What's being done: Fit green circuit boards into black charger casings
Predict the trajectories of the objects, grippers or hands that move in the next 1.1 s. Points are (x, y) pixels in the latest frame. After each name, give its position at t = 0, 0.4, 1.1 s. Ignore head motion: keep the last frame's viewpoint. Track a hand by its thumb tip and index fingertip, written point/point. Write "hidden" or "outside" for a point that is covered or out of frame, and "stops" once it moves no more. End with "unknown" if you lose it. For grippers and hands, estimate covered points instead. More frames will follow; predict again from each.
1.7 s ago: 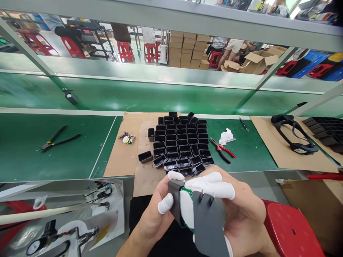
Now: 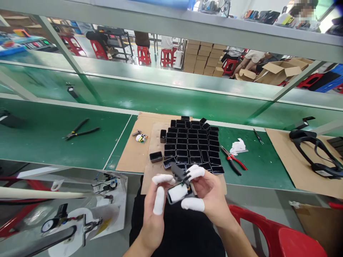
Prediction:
black charger casing: (178, 194) (170, 197) (149, 190)
green circuit board with plug cover: (178, 191) (170, 174) (157, 175)
left hand: (166, 188)/(170, 178) (173, 218)/(160, 181) (146, 201)/(144, 186)
right hand: (177, 212)/(187, 182) (171, 182)/(175, 179) (154, 186)/(155, 173)

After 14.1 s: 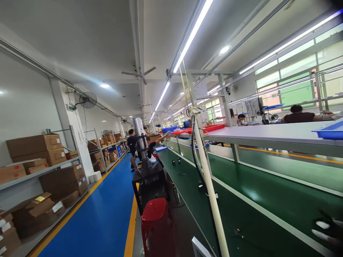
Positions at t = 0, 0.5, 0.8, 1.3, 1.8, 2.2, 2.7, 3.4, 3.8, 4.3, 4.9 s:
black charger casing: hidden outside outside outside outside (231, 206) (230, 204) (228, 201) stops
green circuit board with plug cover: hidden outside outside outside outside (229, 205) (228, 202) (227, 198) stops

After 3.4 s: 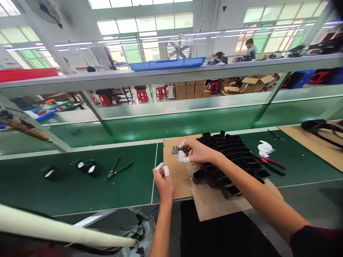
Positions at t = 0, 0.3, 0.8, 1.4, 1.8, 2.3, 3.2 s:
black charger casing: (199, 176) (202, 172) (233, 205) (235, 211) (236, 216) (231, 220) (231, 216)
green circuit board with plug cover: (183, 152) (255, 198) (271, 204) (262, 225) (252, 225) (242, 225) (238, 224)
left hand: (165, 165)/(164, 163) (200, 179)/(197, 172) (240, 212)/(223, 210) unknown
right hand: (178, 160)/(180, 154) (261, 201)/(252, 181) (285, 209)/(266, 181) (304, 253)/(254, 195) (281, 254)/(248, 194) (258, 248)/(244, 194) (252, 248)/(238, 198)

